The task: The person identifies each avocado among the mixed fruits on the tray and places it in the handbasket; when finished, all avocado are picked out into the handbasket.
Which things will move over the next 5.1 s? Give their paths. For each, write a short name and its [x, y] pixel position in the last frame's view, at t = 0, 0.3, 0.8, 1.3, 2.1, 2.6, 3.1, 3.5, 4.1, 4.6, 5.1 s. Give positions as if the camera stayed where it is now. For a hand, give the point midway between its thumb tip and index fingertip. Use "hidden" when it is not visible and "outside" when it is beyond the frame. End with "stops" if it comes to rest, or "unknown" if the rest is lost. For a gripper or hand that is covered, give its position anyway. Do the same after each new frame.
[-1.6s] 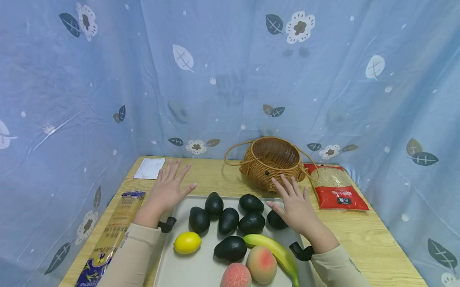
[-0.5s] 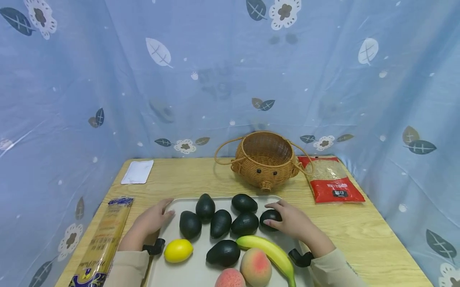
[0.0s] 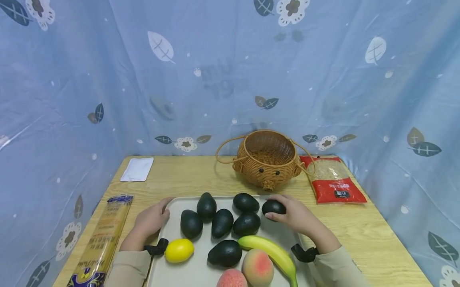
dark green avocado: [274, 210] [282, 167] [271, 149] [270, 151] [266, 160] stops
dark green avocado: [246, 203] [246, 203] [246, 203] [246, 203] [246, 203] [247, 200] [249, 199] [252, 186] [274, 151] [272, 156] [272, 156]
right hand: [267, 208] [276, 165] [270, 146] [267, 147] [242, 191] [244, 203] [247, 199] [248, 183] [274, 145] [276, 151] [247, 191]

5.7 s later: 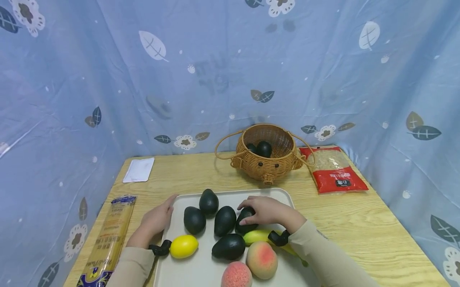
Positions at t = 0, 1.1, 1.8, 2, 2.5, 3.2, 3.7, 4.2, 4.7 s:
dark green avocado: [247, 219] [258, 161] [266, 148] [266, 148] [266, 149] [266, 149] [266, 149] [266, 149] hidden
dark green avocado: [229, 247] [229, 247] [229, 247] [229, 247] [229, 247] [226, 249] [226, 251] [246, 185] [270, 146]
right hand: [240, 219] [254, 161] [269, 140] [264, 145] [235, 199] [225, 256] [223, 258] [242, 190] [268, 145]

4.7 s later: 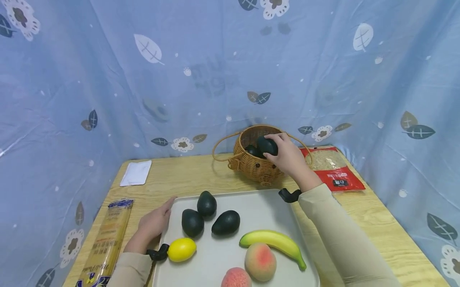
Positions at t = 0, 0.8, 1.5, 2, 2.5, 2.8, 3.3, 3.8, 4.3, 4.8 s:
dark green avocado: [226, 223] [226, 223] [224, 222] [224, 226] [232, 197] [244, 167] [256, 147] [260, 145] [261, 147] [265, 149]
right hand: [265, 146] [247, 166] [221, 224] [221, 228] [229, 200] [241, 168] [256, 146] [262, 143] [255, 146] [219, 173]

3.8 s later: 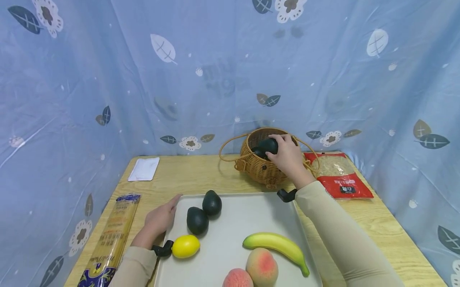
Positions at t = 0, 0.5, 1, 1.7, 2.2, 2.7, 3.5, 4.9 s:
dark green avocado: [212, 203] [212, 203] [212, 203] [212, 204] [212, 203] [215, 196] [266, 143] hidden
right hand: [270, 145] [263, 147] [226, 173] [210, 209] [211, 211] [213, 203] [262, 147] [212, 182]

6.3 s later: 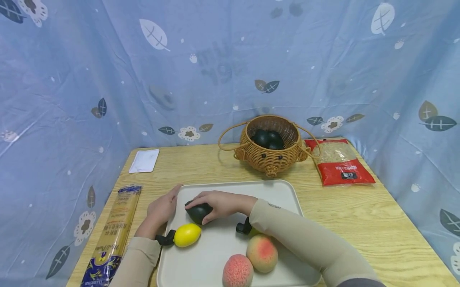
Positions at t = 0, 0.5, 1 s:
dark green avocado: [199, 211] [221, 166] [259, 133]
right hand: [195, 216] [216, 171] [252, 132]

